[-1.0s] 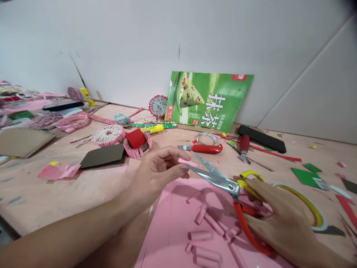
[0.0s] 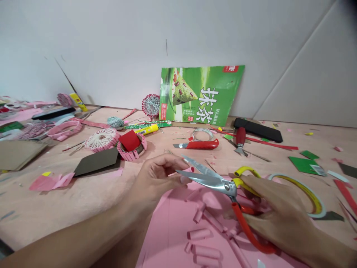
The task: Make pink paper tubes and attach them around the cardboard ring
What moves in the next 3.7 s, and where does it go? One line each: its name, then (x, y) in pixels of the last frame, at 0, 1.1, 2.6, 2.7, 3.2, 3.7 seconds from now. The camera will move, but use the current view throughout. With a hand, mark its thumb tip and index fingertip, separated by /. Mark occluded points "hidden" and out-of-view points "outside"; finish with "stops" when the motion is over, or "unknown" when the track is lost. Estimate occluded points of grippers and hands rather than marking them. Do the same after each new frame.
scissors with red and yellow handles: hidden (232, 191) (233, 189) (233, 190) (243, 187) (233, 183)
left hand: (196, 181)/(188, 170) (192, 176)/(182, 170) (190, 172)/(191, 167) (190, 172)/(191, 167) (191, 170)/(191, 170) (184, 162)/(190, 172)

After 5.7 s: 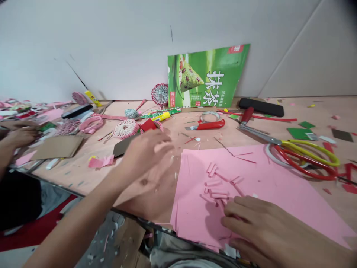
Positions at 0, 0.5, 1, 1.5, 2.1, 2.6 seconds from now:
cardboard ring with pink tubes: (152, 130) (169, 138) (221, 157) (217, 157) (215, 152) (210, 148)
folded red paper: (148, 125) (165, 130) (220, 147) (216, 146) (209, 140) (204, 139)
left hand: (174, 148)/(173, 147) (172, 138)/(174, 137) (228, 173)/(229, 159) (221, 167)/(220, 164) (216, 162)/(213, 159) (213, 159)/(219, 153)
right hand: (231, 235)/(228, 238) (236, 197)/(229, 198) (229, 167)/(221, 164) (230, 169)/(222, 162) (214, 201)/(209, 193) (226, 164)/(220, 158)

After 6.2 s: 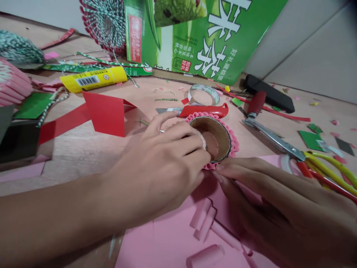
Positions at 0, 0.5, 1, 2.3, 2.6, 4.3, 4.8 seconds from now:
cardboard ring with pink tubes: (210, 139) (204, 135) (200, 134) (197, 135) (200, 132) (191, 134) (196, 136)
pink paper tube: hidden hidden hidden outside (226, 166) (214, 170) hidden
left hand: (205, 163)/(204, 165) (200, 159)/(201, 157) (201, 160)/(206, 152) (199, 161)/(203, 152) (198, 159)/(200, 158) (196, 161)/(192, 162) (207, 172)/(195, 162)

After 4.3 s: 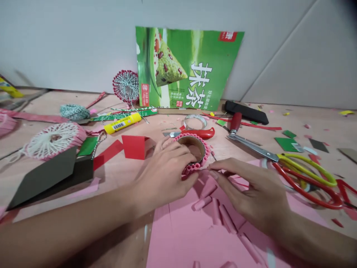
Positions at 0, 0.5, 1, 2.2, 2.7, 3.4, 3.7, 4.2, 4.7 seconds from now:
pink paper tube: hidden hidden hidden (234, 209) (215, 172) (205, 169) (205, 168) (204, 161) (205, 163)
left hand: (196, 169)/(194, 171) (203, 176)/(196, 171) (201, 177)/(196, 172) (205, 172)/(197, 169) (198, 172)/(197, 172) (199, 173)/(198, 170) (196, 171)/(199, 171) (195, 166)/(198, 166) (196, 167)/(198, 167)

